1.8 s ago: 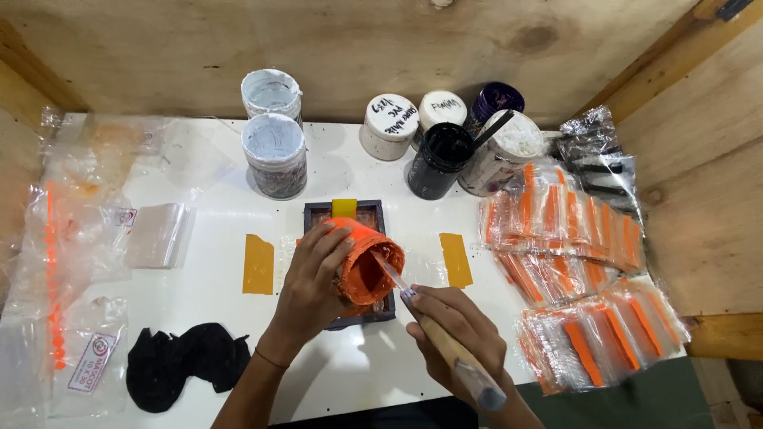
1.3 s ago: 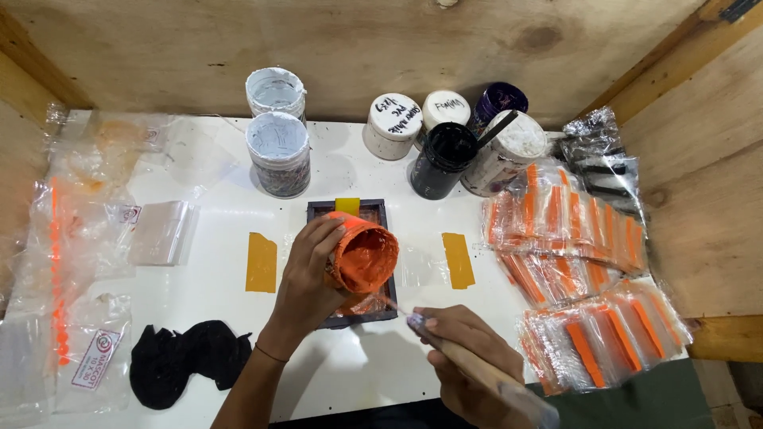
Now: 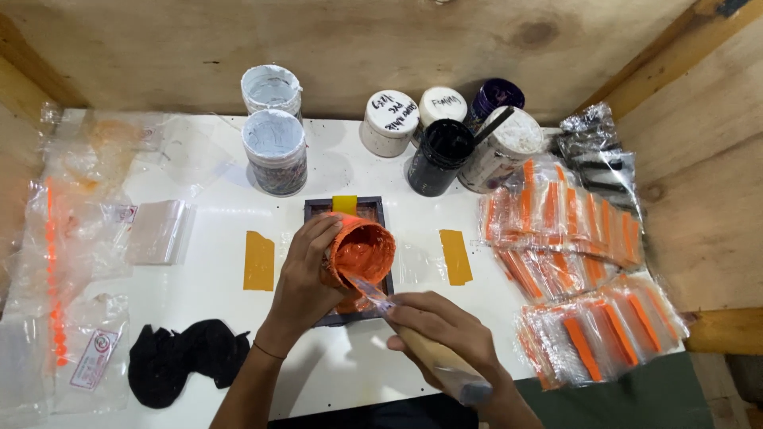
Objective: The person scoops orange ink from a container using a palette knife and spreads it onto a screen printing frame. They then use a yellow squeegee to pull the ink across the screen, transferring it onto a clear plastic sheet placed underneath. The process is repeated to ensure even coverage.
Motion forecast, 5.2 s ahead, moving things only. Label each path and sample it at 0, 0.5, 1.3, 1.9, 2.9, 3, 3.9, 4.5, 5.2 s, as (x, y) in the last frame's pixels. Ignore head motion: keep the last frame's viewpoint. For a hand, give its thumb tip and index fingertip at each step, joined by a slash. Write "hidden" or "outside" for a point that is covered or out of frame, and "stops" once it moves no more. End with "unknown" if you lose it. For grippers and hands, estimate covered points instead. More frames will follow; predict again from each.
orange ink container: (356, 250) (362, 256) (362, 254) (356, 254) (358, 256) (357, 255) (357, 246) (367, 166) (365, 162)
wooden-handled palette knife: (411, 334) (432, 324) (442, 317) (449, 325) (429, 320) (430, 323) (433, 299) (424, 188) (409, 158)
left hand: (368, 280)/(340, 228) (374, 283)/(347, 229) (374, 284)/(343, 231) (370, 282)/(337, 227) (373, 284)/(339, 229) (372, 283)/(339, 229) (372, 276)/(339, 224) (376, 195)/(353, 136) (379, 189)/(358, 133)
right hand: (387, 342)/(388, 313) (414, 343)/(420, 307) (431, 324)/(431, 298) (451, 359)/(451, 323) (413, 336)/(419, 303) (413, 339)/(417, 307) (416, 308)/(423, 282) (411, 188)/(412, 179) (401, 151)/(406, 156)

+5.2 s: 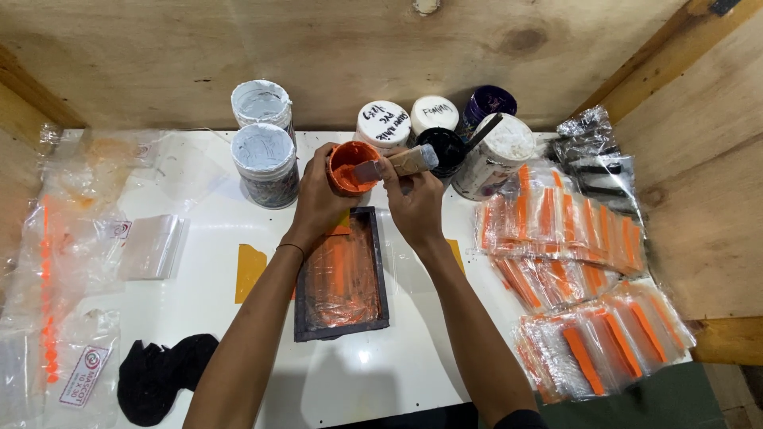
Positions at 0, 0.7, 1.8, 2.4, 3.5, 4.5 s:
wooden-handled palette knife: (393, 166) (424, 170) (427, 169) (425, 171) (437, 156) (431, 176)
yellow squeegee: (342, 224) (342, 224) (342, 224) (337, 221) (325, 218) (324, 222)
left hand: (367, 197)/(343, 142) (366, 194)/(336, 139) (321, 216)/(327, 211) (332, 216)/(332, 207) (315, 212)/(309, 201) (315, 216)/(308, 212)
right hand: (384, 159)/(391, 164) (452, 161)/(441, 165) (460, 166)/(451, 176) (461, 169)/(449, 178) (471, 155)/(462, 163) (476, 167)/(445, 186)

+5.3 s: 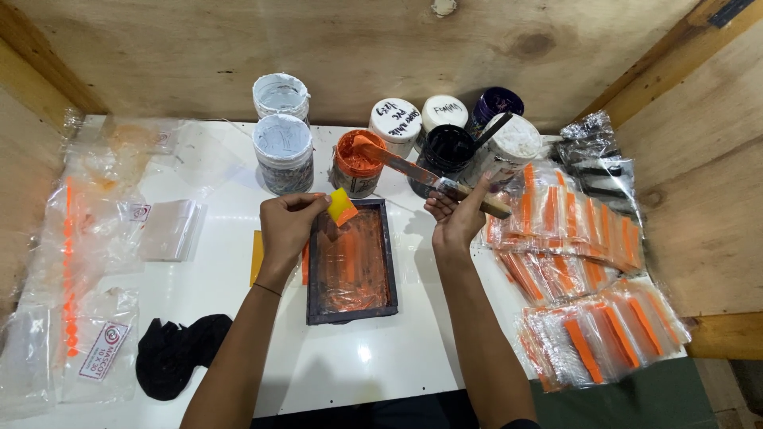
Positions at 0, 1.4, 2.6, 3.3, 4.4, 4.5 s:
wooden-handled palette knife: (434, 180) (443, 182) (443, 236) (446, 233) (458, 217) (453, 219)
yellow squeegee: (341, 206) (345, 193) (341, 198) (340, 199) (360, 151) (360, 154)
left hand: (330, 200)/(325, 195) (338, 185)/(334, 182) (331, 189)/(327, 182) (328, 189)/(324, 185) (349, 149)/(353, 137) (349, 151)/(353, 143)
right hand: (488, 175)/(447, 192) (479, 184)/(463, 194) (476, 227)/(469, 239) (478, 224)/(470, 239) (493, 218)/(481, 227) (488, 220)/(478, 230)

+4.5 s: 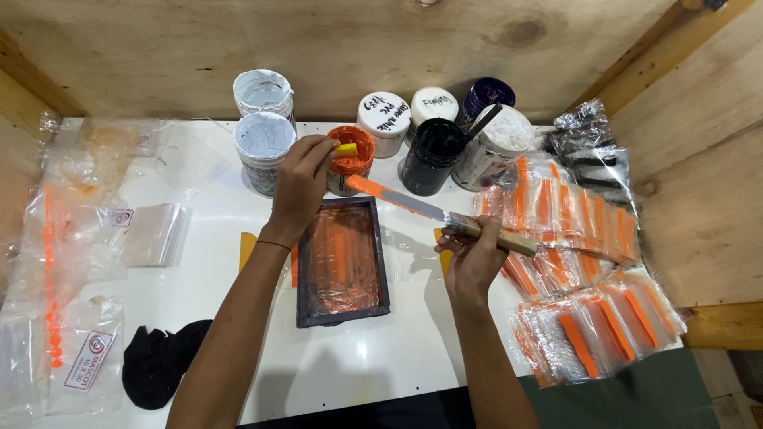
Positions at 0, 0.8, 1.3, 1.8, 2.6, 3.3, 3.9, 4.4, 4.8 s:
wooden-handled palette knife: (444, 216) (421, 235) (418, 237) (418, 237) (417, 237) (416, 238) (415, 239) (414, 237) (416, 245)
yellow squeegee: (345, 151) (346, 162) (343, 150) (331, 147) (322, 124) (334, 139) (324, 116) (324, 140) (305, 189)
left hand: (333, 148)/(336, 139) (331, 162)/(339, 154) (324, 150)/(335, 141) (317, 159)/(327, 156) (308, 138)/(311, 135) (322, 151)/(330, 148) (312, 124)/(309, 114) (309, 147)/(305, 135) (293, 193)/(289, 183)
right hand: (479, 216)/(468, 226) (451, 230)/(447, 243) (447, 230)/(443, 243) (448, 231)/(442, 243) (446, 230)/(441, 242) (446, 231)/(441, 244) (445, 231)/(440, 243) (445, 231)/(437, 242) (450, 238)/(438, 245)

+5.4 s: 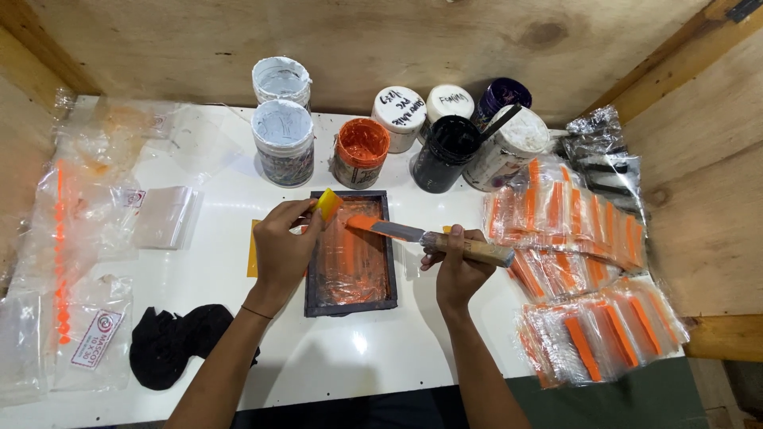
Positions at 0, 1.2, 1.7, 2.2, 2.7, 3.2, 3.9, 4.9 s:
right hand: (460, 226)/(446, 241) (447, 244)/(435, 245) (465, 242)/(450, 248) (468, 232)/(451, 248) (466, 237)/(447, 247) (462, 238)/(446, 248) (470, 246)/(453, 247) (465, 240)/(448, 246)

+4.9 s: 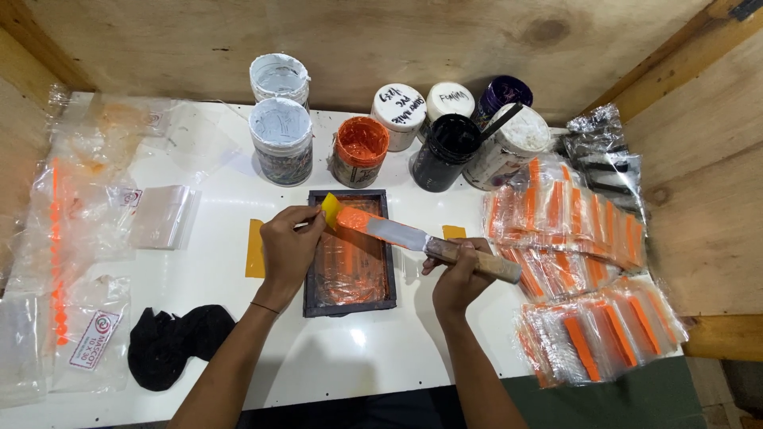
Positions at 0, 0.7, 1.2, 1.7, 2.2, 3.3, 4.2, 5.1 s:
wooden-handled palette knife: (428, 243) (432, 239) (434, 242) (436, 240) (440, 242) (434, 162) (410, 141) (410, 141)
yellow squeegee: (330, 211) (333, 214) (333, 214) (333, 214) (328, 213) (344, 211) (352, 210) (344, 206)
left hand: (322, 214)/(318, 208) (319, 213)/(317, 206) (320, 214)/(317, 206) (322, 216)/(320, 206) (320, 216)/(314, 202) (336, 215)/(332, 200) (340, 210)/(342, 198) (364, 315)/(320, 271)
right hand: (465, 241)/(448, 246) (466, 238)/(453, 241) (471, 243)/(455, 246) (468, 237)/(455, 241) (479, 244)/(464, 244) (466, 154)/(451, 164) (365, 208)/(357, 190) (350, 208)/(345, 198)

